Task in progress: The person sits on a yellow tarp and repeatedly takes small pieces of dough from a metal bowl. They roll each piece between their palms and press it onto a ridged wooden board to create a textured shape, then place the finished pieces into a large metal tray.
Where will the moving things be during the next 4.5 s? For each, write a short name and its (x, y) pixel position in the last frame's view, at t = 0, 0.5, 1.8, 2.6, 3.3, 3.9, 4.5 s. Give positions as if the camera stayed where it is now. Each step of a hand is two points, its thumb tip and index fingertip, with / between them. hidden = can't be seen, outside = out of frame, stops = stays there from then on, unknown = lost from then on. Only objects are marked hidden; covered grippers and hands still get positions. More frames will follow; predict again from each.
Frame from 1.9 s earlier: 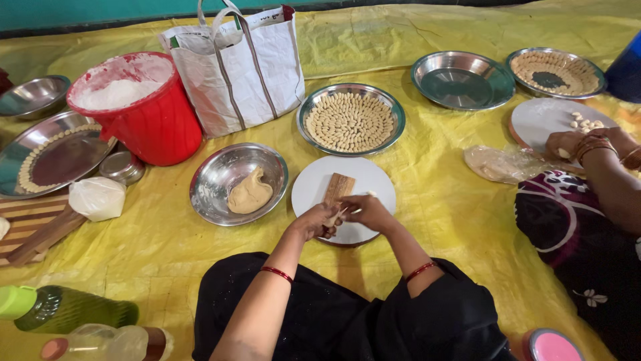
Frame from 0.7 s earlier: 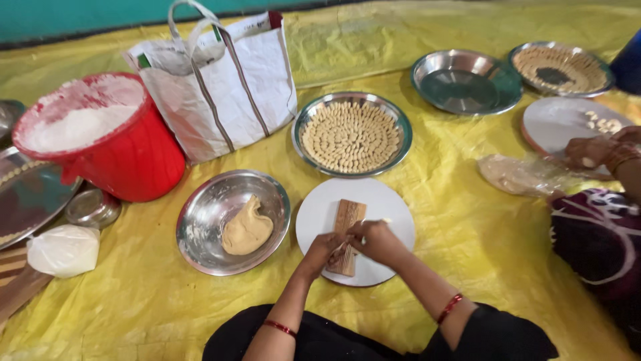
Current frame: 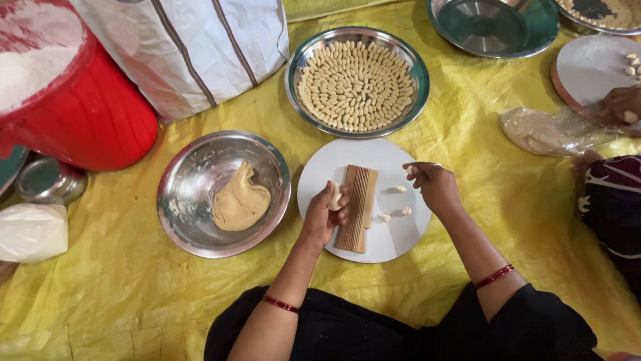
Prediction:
hand-rolled strip of dough: (335, 198) (347, 196) hidden (347, 218) hidden hidden (333, 195)
small dough piece: (412, 170) (391, 196) stops
left hand: (328, 183)/(344, 193) (349, 197)/(356, 187) (327, 187)/(354, 171) (310, 196)/(345, 176) (303, 187)/(331, 166) (323, 189)/(353, 173) (313, 185)/(347, 172)
right hand: (415, 174)/(405, 167) (410, 179)/(396, 174) (324, 193)/(345, 157) (351, 176)/(351, 161) (319, 221)/(307, 197) (323, 198)/(337, 163) (312, 191)/(336, 144)

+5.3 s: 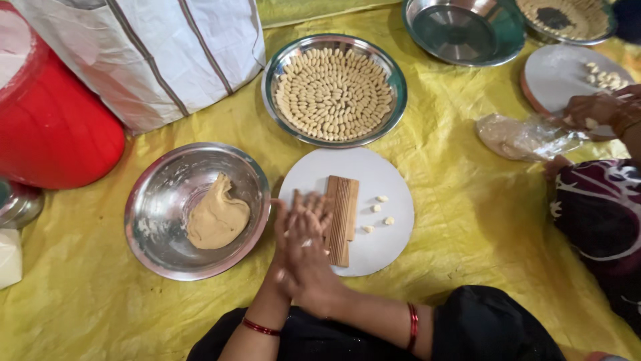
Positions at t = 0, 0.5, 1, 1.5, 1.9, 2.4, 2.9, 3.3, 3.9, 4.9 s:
hand-rolled strip of dough: (281, 275) (286, 231) (303, 222) (320, 213) (318, 227) (315, 242) (480, 258) outside hidden outside
left hand: (274, 200)/(301, 186) (291, 200)/(325, 179) (297, 206)/(340, 194) (288, 201)/(339, 188) (282, 209)/(321, 190) (255, 227)/(284, 204) (272, 303)/(263, 291) (237, 349)/(233, 346) outside outside
right hand: (289, 260)/(304, 212) (295, 210)/(307, 167) (295, 210)/(316, 163) (309, 188)/(335, 148) (303, 203)/(320, 163) (314, 252)/(304, 234) (499, 236)/(481, 219) outside/(591, 352) outside outside

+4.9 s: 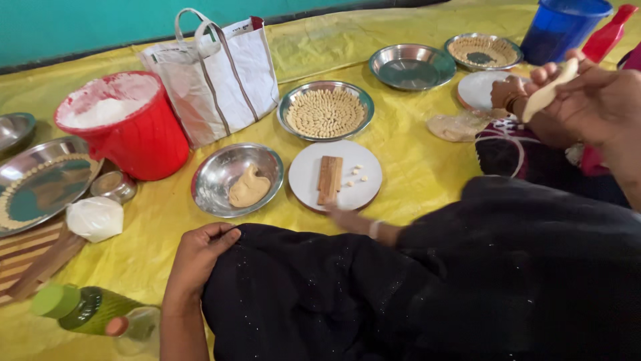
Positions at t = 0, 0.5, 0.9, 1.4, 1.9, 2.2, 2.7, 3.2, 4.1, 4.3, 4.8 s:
hand-rolled strip of dough: (549, 90) (513, 105) (383, 113) (367, 134) (369, 132) (345, 145) (331, 165) (331, 161) (325, 158) (327, 166) (327, 169)
small dough piece: hidden hidden hidden hidden hidden hidden hidden hidden (365, 136) (365, 150) hidden
left hand: (236, 236)/(240, 235) (240, 197)/(249, 200) (249, 185)/(244, 186) (276, 212)/(276, 219) (254, 200)/(254, 209) (288, 145)/(288, 144) (341, 152)/(341, 162) (338, 153)/(339, 162) (329, 150)/(331, 156) (333, 151)/(336, 157) (334, 154)/(333, 155)
right hand: (584, 71)/(567, 65) (527, 69)/(515, 71) (388, 107)/(386, 94) (365, 125)/(370, 118) (366, 128)/(366, 125) (350, 145)/(347, 142) (341, 146)/(339, 143) (342, 152)/(339, 149) (365, 133)/(363, 143) (366, 146)/(367, 152) (361, 143)/(365, 149)

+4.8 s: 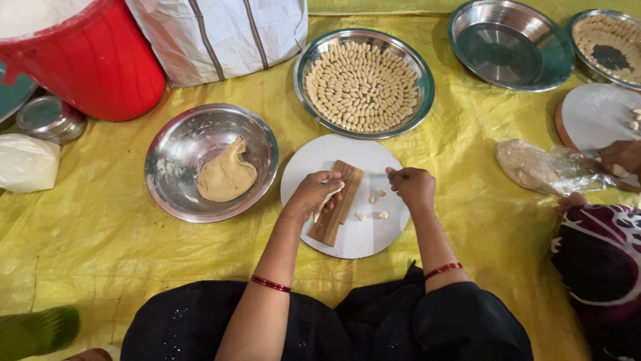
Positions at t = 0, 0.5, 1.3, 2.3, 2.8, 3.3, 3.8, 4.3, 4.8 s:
hand-rolled strip of dough: (327, 200) (329, 208) (330, 207) (337, 188) (343, 192) (340, 194) (341, 195) (337, 204) (315, 182)
small dough piece: hidden hidden hidden (386, 177) (381, 175) (375, 173) (369, 171) stops
left hand: (342, 183)/(342, 177) (350, 191)/(351, 188) (351, 193)/(342, 207) (342, 180)/(348, 192) (351, 184)/(348, 175) (349, 181)/(348, 196) (346, 186)/(340, 201) (349, 192)/(341, 207) (320, 166)/(328, 181)
right hand: (389, 171)/(392, 180) (346, 202)/(341, 181) (349, 200)/(349, 194) (388, 178)/(390, 178) (357, 190)/(355, 179) (348, 194)/(352, 185) (349, 196)/(345, 183) (350, 199)/(353, 195) (396, 163)/(388, 174)

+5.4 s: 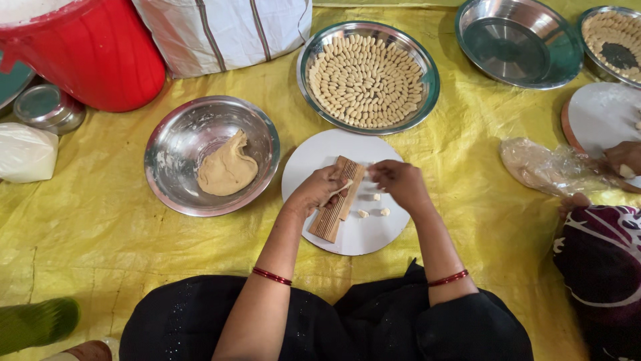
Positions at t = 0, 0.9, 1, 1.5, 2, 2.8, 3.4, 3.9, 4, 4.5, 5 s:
hand-rolled strip of dough: (339, 190) (322, 177) (320, 175) (338, 190) (341, 197) (344, 199) (339, 176) (347, 199) (346, 200) (351, 199) (324, 177)
small dough piece: hidden hidden (396, 165) (386, 179) stops
small dough piece: hidden hidden hidden hidden hidden hidden hidden hidden hidden (357, 198) (385, 175)
left hand: (347, 179)/(346, 169) (342, 173)/(339, 185) (327, 167)/(329, 179) (344, 179)/(349, 182) (355, 184)/(349, 194) (357, 187)/(351, 198) (344, 177)/(337, 168) (358, 193)/(354, 191) (360, 191)/(353, 202) (351, 198)/(347, 209) (326, 167)/(331, 176)
right hand: (374, 175)/(371, 170) (379, 182)/(374, 181) (399, 164)/(393, 168) (388, 166)/(396, 171) (350, 200)/(350, 189) (365, 196)/(364, 192) (391, 175)/(401, 174) (359, 200)/(351, 186) (358, 200)/(353, 187) (357, 204)/(352, 195) (400, 167)/(391, 170)

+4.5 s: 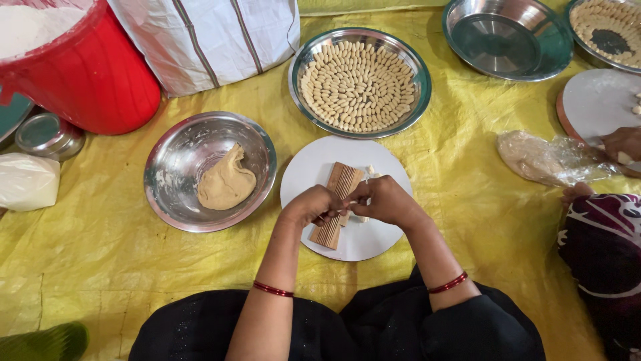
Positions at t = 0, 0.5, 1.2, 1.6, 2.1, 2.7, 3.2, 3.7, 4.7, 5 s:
hand-rolled strip of dough: (346, 205) (319, 184) (344, 201) (331, 194) (318, 187) (291, 185) stops
small dough piece: (353, 203) (379, 178) hidden hidden (371, 195) (371, 195) hidden hidden hidden hidden
small dough piece: hidden hidden hidden (354, 200) (378, 187) (383, 170) (357, 175) hidden hidden hidden
left hand: (347, 203)/(343, 214) (320, 173)/(325, 182) (348, 198)/(347, 189) (350, 200)/(343, 213) (321, 178)/(327, 184) (343, 193)/(349, 172) (333, 169)/(341, 164) (357, 177)/(380, 164) (366, 182)/(367, 159) (352, 180)/(371, 161)
right hand: (352, 209)/(347, 200) (393, 169)/(384, 172) (350, 209)/(344, 191) (347, 207)/(350, 199) (378, 178)/(377, 185) (389, 168)/(387, 171) (367, 181)/(365, 174) (334, 189)/(333, 154) (321, 213)/(325, 153) (332, 195)/(336, 144)

